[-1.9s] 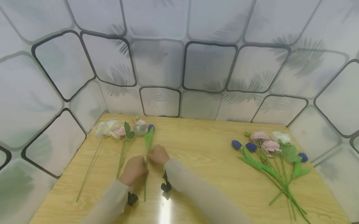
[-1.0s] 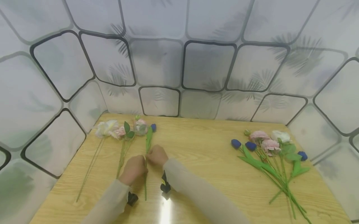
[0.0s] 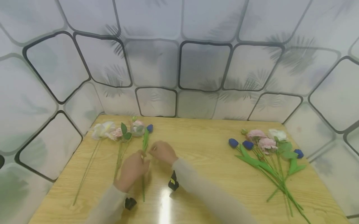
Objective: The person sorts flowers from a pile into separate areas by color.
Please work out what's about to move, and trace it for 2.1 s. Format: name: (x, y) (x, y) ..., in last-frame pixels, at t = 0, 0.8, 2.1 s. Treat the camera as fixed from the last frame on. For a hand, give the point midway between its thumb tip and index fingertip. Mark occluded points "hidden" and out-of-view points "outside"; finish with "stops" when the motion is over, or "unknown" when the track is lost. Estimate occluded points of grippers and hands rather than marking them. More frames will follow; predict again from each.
left hand: (147, 158) (190, 159) (270, 175)
right hand: (151, 151) (208, 146) (270, 161)

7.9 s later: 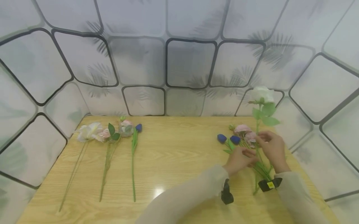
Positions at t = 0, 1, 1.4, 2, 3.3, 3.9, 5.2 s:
white rose with leaves: (258, 129) (222, 123) (203, 122) (174, 126) (118, 128) (95, 134) (77, 152)
left hand: (257, 157) (220, 150) (202, 150) (173, 149) (118, 148) (94, 153) (72, 166)
right hand: (255, 135) (220, 131) (202, 130) (173, 130) (117, 132) (95, 137) (70, 164)

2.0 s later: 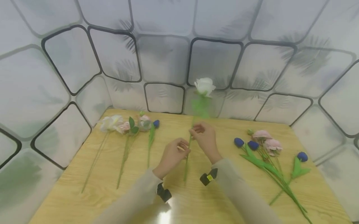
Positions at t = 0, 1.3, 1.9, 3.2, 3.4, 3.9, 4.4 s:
white rose with leaves: (192, 124) (139, 122) (117, 126) (99, 141) stops
left hand: (190, 148) (137, 141) (115, 143) (94, 154) (95, 156) (94, 157) (95, 152)
right hand: (191, 128) (138, 126) (117, 129) (93, 152) (94, 154) (94, 154) (102, 147)

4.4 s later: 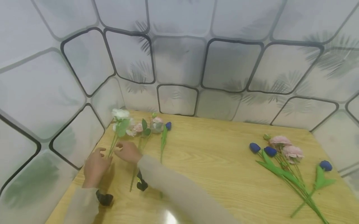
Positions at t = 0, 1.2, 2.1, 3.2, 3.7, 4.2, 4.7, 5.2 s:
blue tulip: (279, 172) (279, 172) (279, 172) (282, 174) (280, 166) (278, 165) (276, 160) (257, 148)
left hand: (108, 153) (195, 158) (272, 169) (284, 186) (284, 185) (283, 184) (276, 179) (256, 168)
right hand: (115, 149) (209, 148) (288, 165) (281, 179) (279, 168) (278, 166) (275, 159) (257, 147)

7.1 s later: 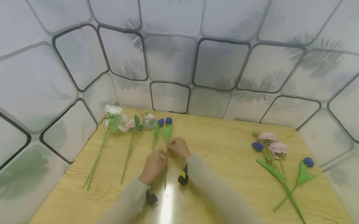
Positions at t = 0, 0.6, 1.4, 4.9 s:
pink two-bloom flower stem: (273, 161) (273, 161) (273, 161) (280, 163)
left hand: (166, 159) (162, 161) (169, 155) (275, 190)
right hand: (167, 147) (163, 150) (172, 147) (279, 158)

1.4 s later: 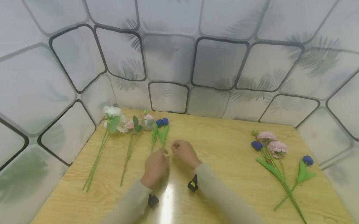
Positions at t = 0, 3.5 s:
pink two-bloom flower stem: (273, 161) (280, 163)
left hand: (169, 156) (275, 189)
right hand: (172, 147) (278, 157)

